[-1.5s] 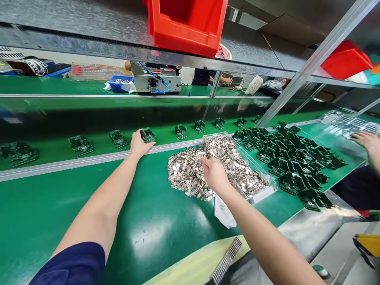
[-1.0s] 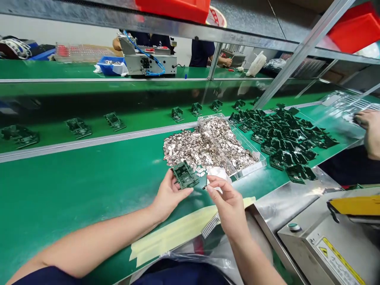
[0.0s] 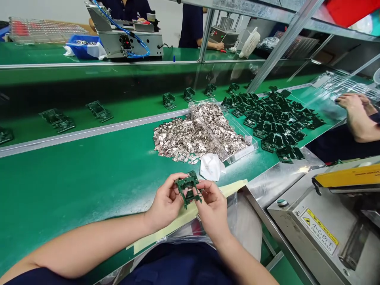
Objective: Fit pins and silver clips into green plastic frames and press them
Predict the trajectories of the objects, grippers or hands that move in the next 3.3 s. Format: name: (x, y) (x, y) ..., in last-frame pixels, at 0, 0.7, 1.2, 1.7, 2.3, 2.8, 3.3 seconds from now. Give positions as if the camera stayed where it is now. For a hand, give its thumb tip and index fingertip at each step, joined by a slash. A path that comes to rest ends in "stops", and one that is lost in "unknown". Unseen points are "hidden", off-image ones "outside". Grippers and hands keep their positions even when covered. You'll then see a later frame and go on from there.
green plastic frame: (189, 188) (209, 185) (211, 189) (218, 196) (219, 200) outside outside
left hand: (188, 191)/(187, 178) (215, 194)/(203, 183) (214, 193)/(205, 181) (219, 201)/(213, 188) (218, 204)/(214, 190) (324, 281)/(349, 263) outside
right hand: (194, 189)/(196, 189) (221, 208)/(220, 203) (224, 203)/(220, 206) (227, 204)/(225, 203) (227, 203)/(225, 201) outside unknown

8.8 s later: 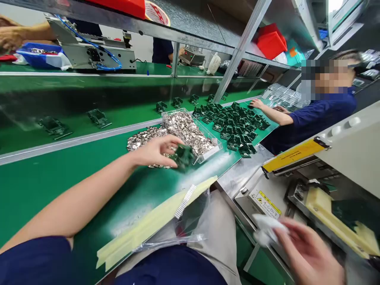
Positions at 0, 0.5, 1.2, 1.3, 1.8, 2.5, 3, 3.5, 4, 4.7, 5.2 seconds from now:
green plastic frame: (183, 157) (144, 108) (153, 108) stops
green plastic frame: (99, 119) (99, 119) (107, 114) (104, 116) (145, 171) (146, 174) (140, 167) (143, 169) (148, 175) (152, 181) (156, 188)
white cloth: (268, 230) (209, 164) stops
left hand: (177, 165)/(184, 146) (148, 109)/(139, 101) (117, 121)/(100, 111) (116, 124)/(101, 117) (150, 180)/(142, 167) (152, 182)/(145, 170) (147, 175)/(138, 167) (150, 179)/(141, 169) (150, 183)/(144, 169) (149, 184)/(148, 174) (155, 189)/(154, 179)
right hand: (256, 212)/(259, 206) (208, 171)/(212, 162) (182, 161)/(180, 155) (178, 158)/(176, 154) (180, 155)/(178, 157) (181, 154)/(179, 155) (154, 181)/(150, 184) (149, 184)/(150, 183) (156, 179)/(157, 179) (157, 181)/(157, 183) (160, 185)/(162, 188)

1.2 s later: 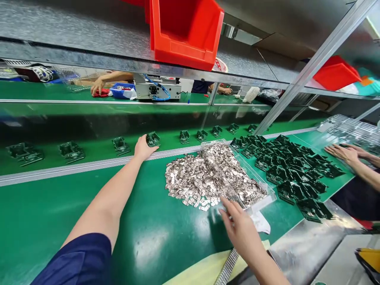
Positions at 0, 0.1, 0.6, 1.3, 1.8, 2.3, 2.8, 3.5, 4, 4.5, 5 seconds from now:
green plastic frame: (153, 139) (151, 142) (183, 216) (182, 218) (177, 208) (179, 211) (185, 222) (187, 231) (192, 245) (197, 266) (188, 241)
strip of metal pins: (227, 268) (227, 268) (227, 268) (227, 268) (227, 268) (227, 268) (227, 268) (227, 268) (227, 268) (227, 268) (219, 283)
left hand: (159, 147)/(148, 136) (159, 151)/(148, 143) (189, 235)/(179, 208) (189, 235)/(180, 212) (185, 224)/(175, 206) (188, 231)/(177, 210) (187, 237)/(181, 213) (185, 236)/(184, 220) (193, 248)/(191, 230) (203, 275)/(197, 252) (194, 254)/(184, 230)
right hand: (223, 210)/(219, 199) (215, 201)/(212, 194) (217, 196)/(213, 197) (218, 196)/(216, 196) (191, 234)/(186, 236) (186, 238)/(186, 234) (194, 233)/(194, 231) (193, 233)/(193, 236) (198, 244)/(199, 247) (206, 267)/(210, 271) outside/(227, 279)

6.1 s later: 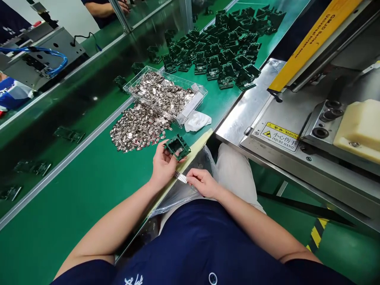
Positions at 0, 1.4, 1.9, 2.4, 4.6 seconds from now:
strip of metal pins: (182, 178) (165, 171) stops
left hand: (182, 152)/(173, 145) (168, 152)/(166, 143) (172, 153)/(170, 143) outside (78, 114)/(50, 113)
right hand: (185, 178)/(188, 184) (178, 150)/(175, 150) (173, 153)/(178, 133) unknown

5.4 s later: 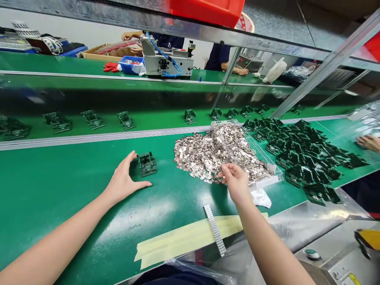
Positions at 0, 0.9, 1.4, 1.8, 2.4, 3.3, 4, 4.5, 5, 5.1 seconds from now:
green plastic frame: (147, 164) (207, 188) (213, 208) (215, 213) (213, 212) (235, 218) (236, 217) (237, 217) (235, 216) (233, 214)
strip of metal pins: (214, 230) (214, 230) (214, 230) (214, 230) (217, 237) (222, 249) (215, 251) (214, 251) (217, 243) (217, 243)
left hand: (150, 178)/(135, 151) (215, 209)/(200, 186) (214, 223)/(210, 196) (214, 222)/(213, 201) (213, 215)/(211, 200) (245, 226)/(231, 205) (238, 223)/(235, 204) (238, 221)/(235, 204) (239, 221)/(233, 203) (236, 220)/(232, 203)
right hand: (222, 164)/(221, 168) (229, 201)/(230, 199) (225, 216)/(221, 216) (223, 216)/(220, 218) (219, 216)/(219, 216) (227, 252)/(219, 255) (215, 248)/(210, 254) (212, 246)/(209, 255) (231, 248)/(230, 258) (238, 245)/(233, 250)

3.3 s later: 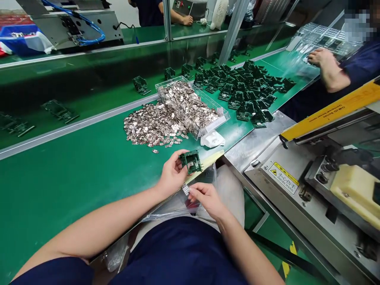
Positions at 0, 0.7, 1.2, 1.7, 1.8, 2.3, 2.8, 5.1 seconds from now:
green plastic frame: (191, 162) (193, 161) (194, 161) (189, 160) (187, 159) (192, 164) (199, 170) hidden
strip of metal pins: (186, 189) (180, 192) (181, 193) (176, 186) stops
left hand: (195, 163)/(187, 154) (194, 164)/(190, 152) (193, 164)/(191, 152) (189, 162)/(186, 151) (187, 162)/(185, 151) (188, 168)/(188, 155) (197, 174)/(200, 160) unknown
right hand: (189, 189)/(188, 195) (182, 192)/(182, 197) (183, 192)/(183, 199) (196, 185)/(198, 193) (199, 181)/(197, 186) (194, 165)/(191, 169) (208, 179)/(217, 157) unknown

